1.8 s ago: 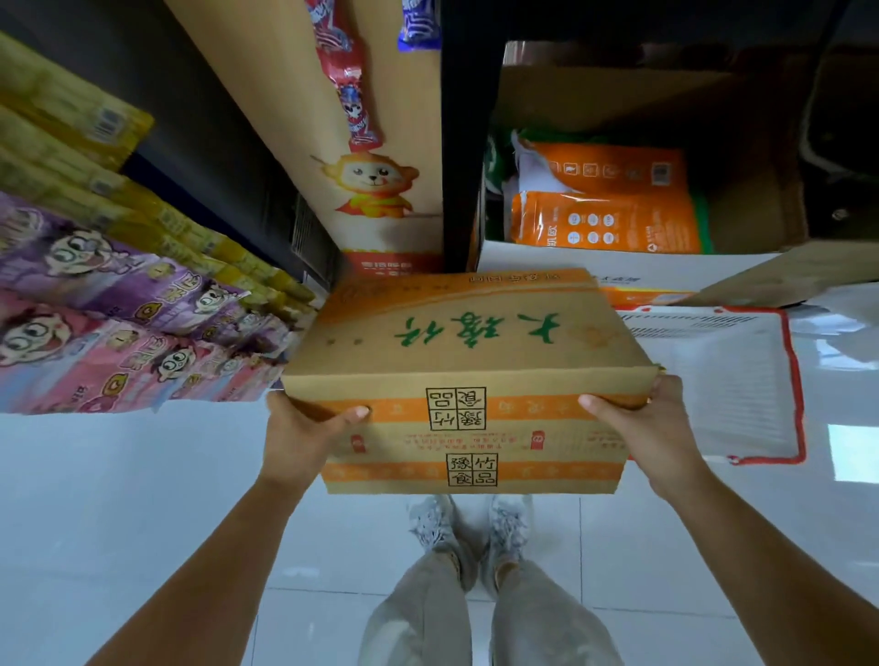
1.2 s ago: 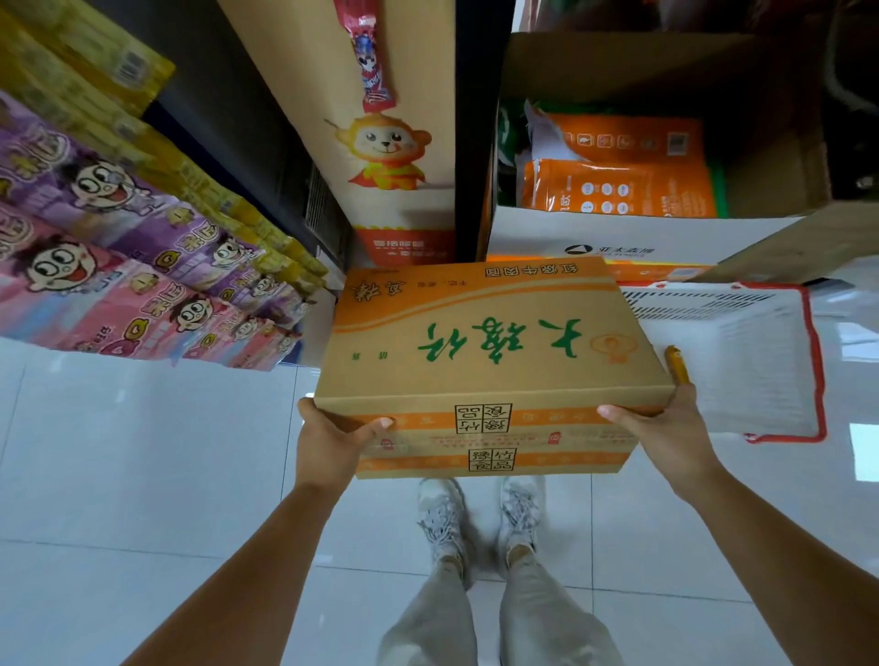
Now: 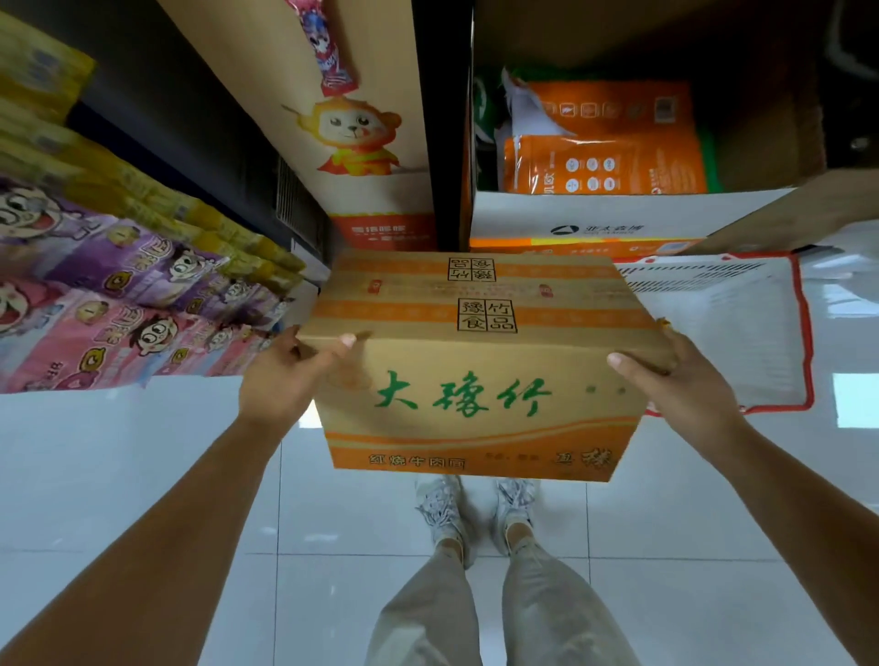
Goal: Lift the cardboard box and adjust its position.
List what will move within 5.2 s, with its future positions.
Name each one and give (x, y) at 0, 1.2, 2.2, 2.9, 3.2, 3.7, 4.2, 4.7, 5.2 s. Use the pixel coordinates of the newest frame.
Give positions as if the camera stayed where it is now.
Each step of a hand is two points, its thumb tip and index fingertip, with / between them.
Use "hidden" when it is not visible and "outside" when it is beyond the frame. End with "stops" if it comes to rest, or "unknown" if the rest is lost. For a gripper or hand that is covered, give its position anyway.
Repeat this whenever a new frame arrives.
brown and orange cardboard noodle box: (481, 364) (482, 339) (488, 350) (490, 333) (485, 339) (454, 335) (428, 349) (435, 359) (436, 339)
left hand: (349, 337)/(337, 338) (369, 348)/(345, 327) (389, 369)/(336, 344) (381, 378)/(355, 381) (378, 386)/(360, 385) (355, 354)/(305, 336) (358, 391)/(285, 345) (335, 390)/(275, 362) (304, 368)/(293, 380)
right hand: (610, 354)/(632, 333) (587, 376)/(630, 330) (582, 376)/(606, 344) (495, 326)/(528, 248) (418, 295)/(436, 224) (465, 284)/(501, 239) (491, 333)/(526, 297) (463, 307)/(500, 256) (427, 335)/(442, 276)

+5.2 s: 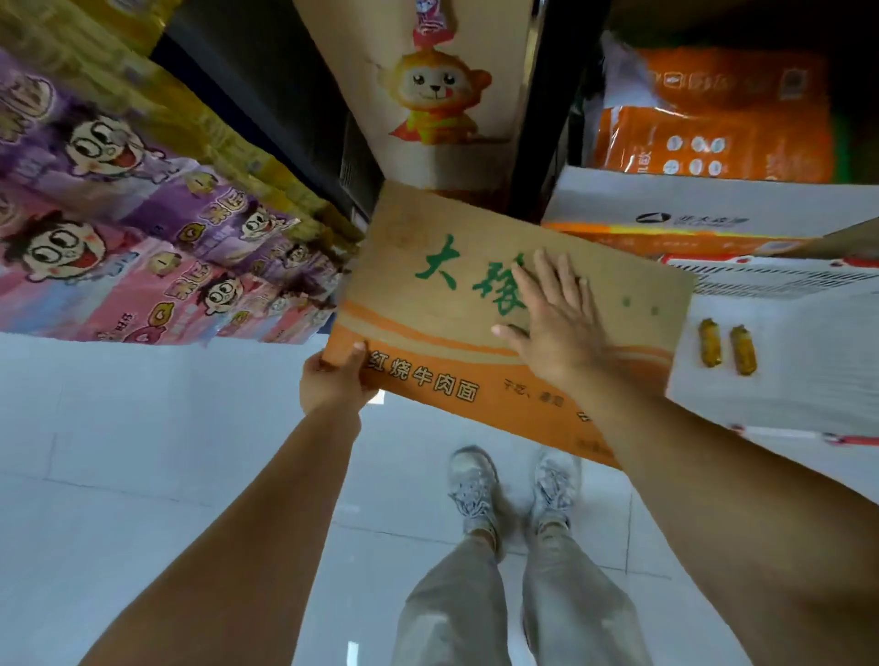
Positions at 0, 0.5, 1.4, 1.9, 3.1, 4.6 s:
brown and orange cardboard noodle box: (505, 327) (504, 340) (556, 354) (595, 351) (563, 326) (565, 331)
left hand: (364, 343)/(350, 354) (495, 316)/(465, 257) (625, 304)/(598, 230) (623, 285)/(589, 213) (472, 272)/(395, 228) (444, 356)/(402, 342)
right hand: (496, 321)/(519, 258) (571, 391)/(628, 343) (612, 426)/(619, 429) (640, 433)/(683, 430) (655, 279)/(675, 279) (684, 395)/(713, 358)

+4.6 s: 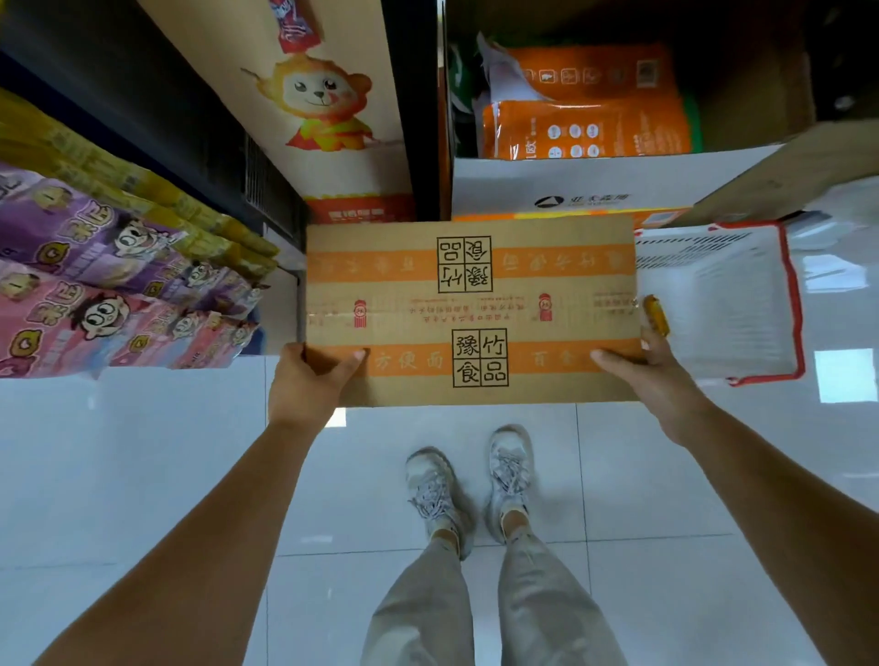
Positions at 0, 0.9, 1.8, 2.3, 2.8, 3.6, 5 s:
brown and orange cardboard noodle box: (474, 312) (473, 455) (466, 470) (462, 488) stops
brown and orange cardboard noodle box: (441, 313) (441, 313) (441, 313) (441, 319) (458, 327) (466, 531) (465, 546)
left hand: (363, 353)/(322, 347) (378, 469)/(332, 472) (385, 443)/(351, 431) (376, 322)/(349, 321) (365, 341)/(337, 348) (352, 556)/(310, 546) (328, 592)/(292, 549)
right hand: (586, 355)/(607, 318) (585, 472)/(607, 432) (525, 429)/(552, 408) (506, 324)/(511, 314) (536, 326)/(553, 310) (562, 561)/(584, 522) (590, 578)/(636, 535)

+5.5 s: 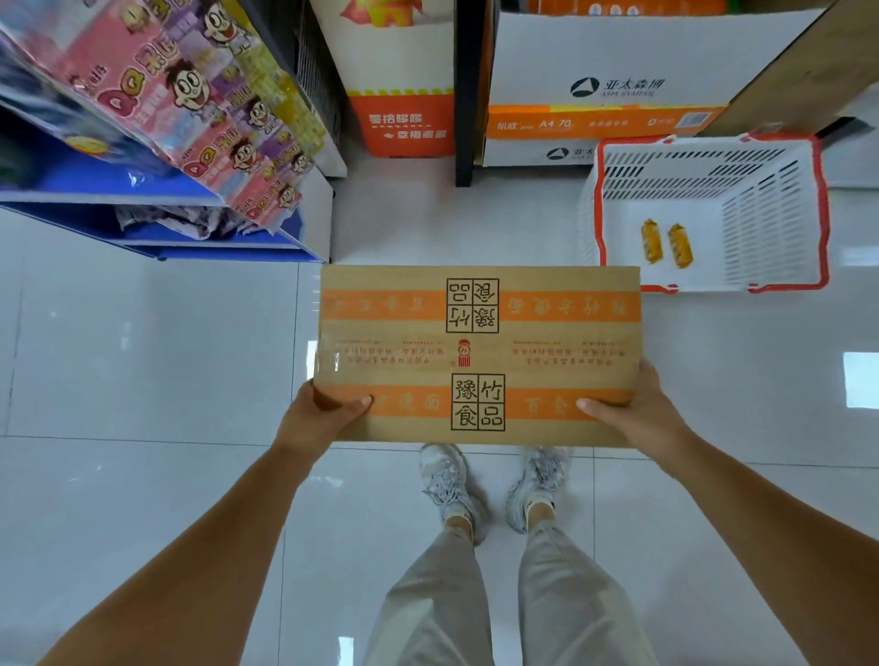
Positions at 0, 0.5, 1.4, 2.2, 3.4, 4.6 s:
brown and orange cardboard noodle box: (479, 354) (490, 352) (491, 307) (492, 315) (485, 339) (507, 276)
left hand: (374, 400)/(344, 382) (353, 328)/(335, 317) (386, 350)/(351, 326) (358, 297)/(335, 298) (381, 380)/(346, 382) (447, 304)/(374, 259)
right hand: (576, 403)/(607, 353) (624, 332)/(648, 308) (580, 362)/(626, 310) (618, 305)/(648, 316) (441, 284)/(468, 215) (576, 261)/(598, 234)

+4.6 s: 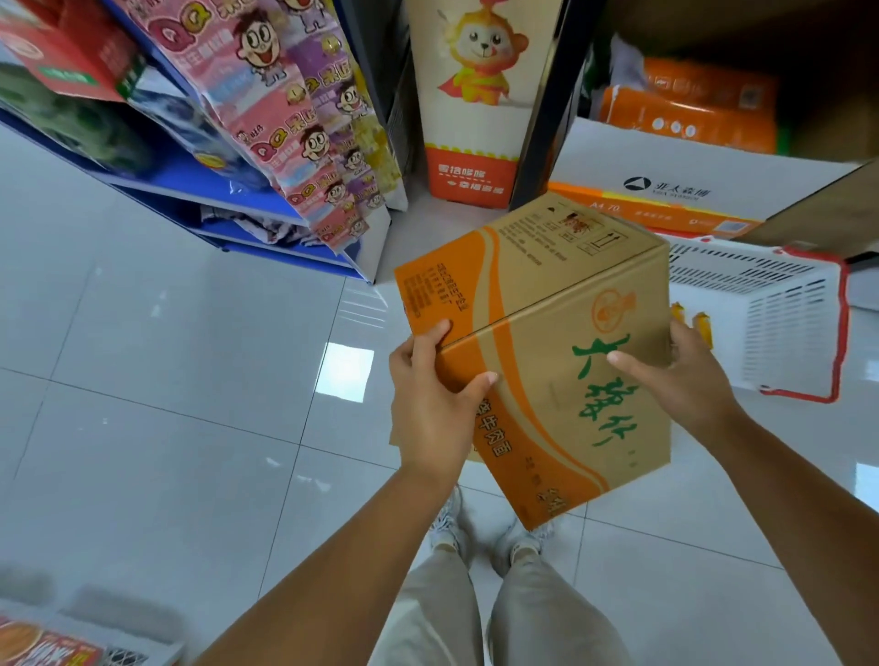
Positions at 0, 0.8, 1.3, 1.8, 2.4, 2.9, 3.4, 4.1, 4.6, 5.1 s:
brown and orange cardboard noodle box: (547, 350) (491, 357) (555, 336) (711, 390) outside (814, 410) (670, 355) (579, 337) (576, 330) (519, 295)
left hand: (495, 366)/(442, 317) (406, 416)/(379, 423) (457, 372)/(417, 335) (596, 348)/(569, 297) (557, 327)/(503, 274) (588, 325)/(533, 278) (546, 367)/(543, 304) (444, 324)/(398, 287) (412, 401)/(365, 363) (417, 374)/(388, 365)
right hand: (607, 350)/(629, 327) (458, 328)/(481, 284) (552, 427)/(601, 403) (597, 438)/(629, 453) (577, 452)/(636, 456) (623, 432)/(655, 454) (605, 450)/(606, 478) (616, 356)/(647, 353) (606, 436)/(627, 415) (594, 402)/(609, 399)

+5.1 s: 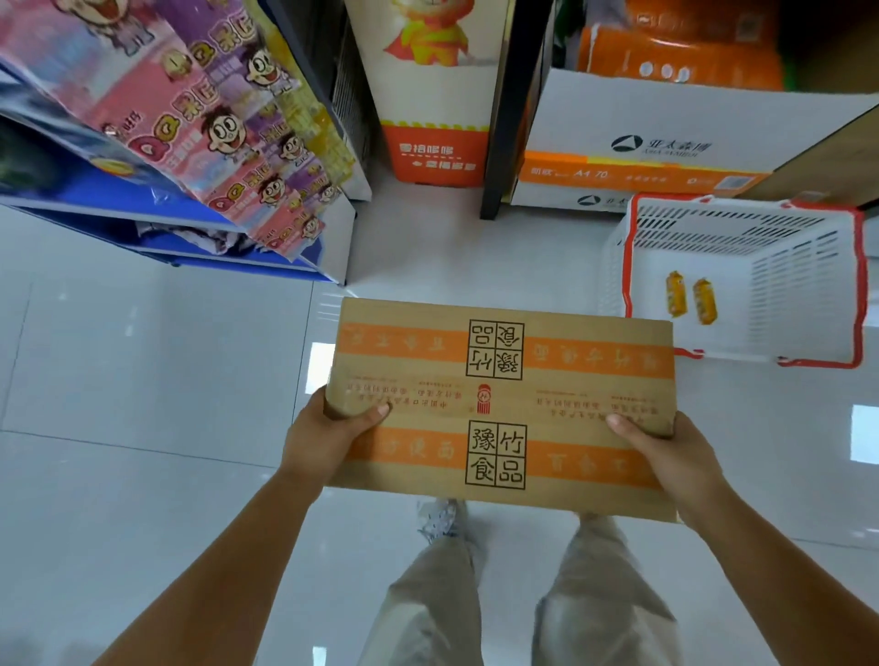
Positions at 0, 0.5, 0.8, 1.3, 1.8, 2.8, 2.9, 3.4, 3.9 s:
brown and orange cardboard noodle box: hidden (487, 426) (487, 426) (487, 426) (489, 425) (509, 350) (511, 311) (521, 195) (529, 196)
brown and orange cardboard noodle box: (503, 408) (599, 98) (521, 183) (507, 204) (522, 169) (522, 169) (522, 169) hidden hidden
left hand: (392, 402)/(359, 391) (411, 231)/(376, 227) (414, 234)/(385, 224) (422, 264)/(393, 257) (428, 403)/(405, 391) (386, 292)/(351, 301) (390, 248)/(346, 258) (428, 147)/(378, 153) (417, 171)/(380, 150)
right hand: (606, 412)/(621, 403) (610, 235)/(626, 234) (567, 241)/(574, 231) (570, 266)/(581, 262) (567, 397)/(582, 389) (655, 330)/(673, 342) (656, 288)/(668, 295) (624, 157)/(648, 166) (624, 174)/(644, 163)

